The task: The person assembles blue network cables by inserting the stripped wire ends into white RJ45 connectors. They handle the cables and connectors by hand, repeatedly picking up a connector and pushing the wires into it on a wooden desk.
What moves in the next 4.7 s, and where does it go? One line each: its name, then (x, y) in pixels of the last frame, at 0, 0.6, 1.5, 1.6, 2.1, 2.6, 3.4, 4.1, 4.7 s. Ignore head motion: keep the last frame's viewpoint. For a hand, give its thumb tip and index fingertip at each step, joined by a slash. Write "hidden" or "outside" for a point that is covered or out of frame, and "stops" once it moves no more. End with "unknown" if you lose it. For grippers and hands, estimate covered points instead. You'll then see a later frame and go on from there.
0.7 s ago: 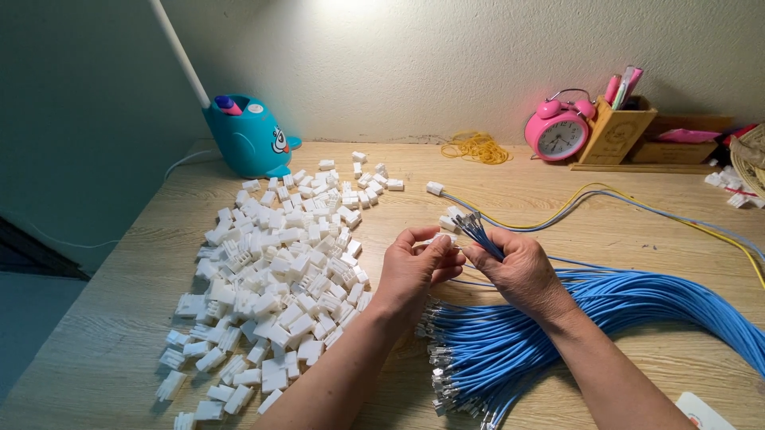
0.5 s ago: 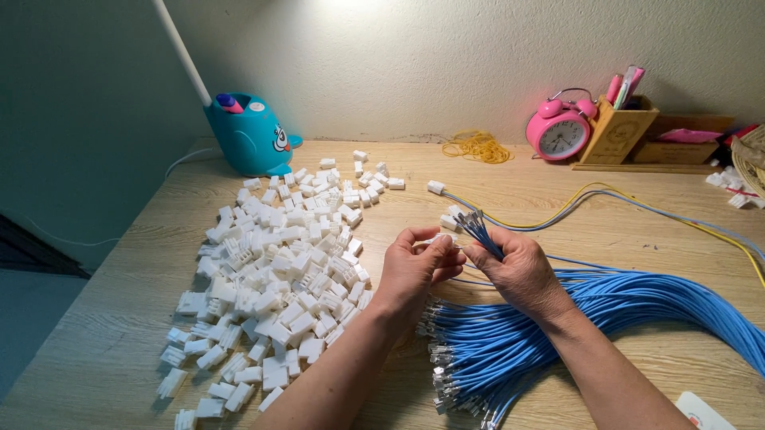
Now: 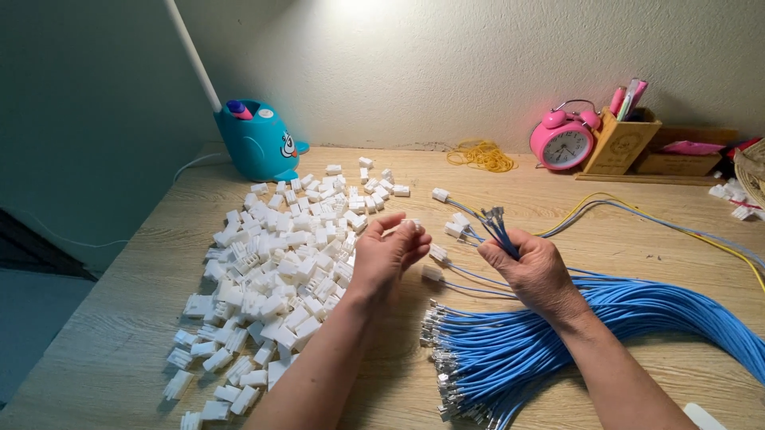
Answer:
small bunch of blue wires: (506, 240) (487, 246) (493, 242) (493, 243) (489, 244) (486, 249) (478, 243) (483, 243) (486, 240)
white plastic connector: (414, 226) (441, 235) (445, 237) (446, 238) (448, 242) (462, 249) (454, 228) stops
left hand: (412, 222)/(403, 217) (453, 240)/(439, 224) (436, 233)/(443, 228) (436, 234)/(443, 228) (440, 234)/(445, 228) (455, 244)/(459, 240) (440, 218)/(445, 217) (451, 231)/(443, 227) (369, 247)/(364, 248)
right hand: (482, 244)/(487, 249) (474, 255)/(480, 253) (476, 250)/(485, 256) (478, 251)/(487, 258) (475, 254)/(484, 255) (469, 257)/(480, 264) (465, 253)/(471, 255) (471, 252)/(471, 258) (474, 249)/(472, 254)

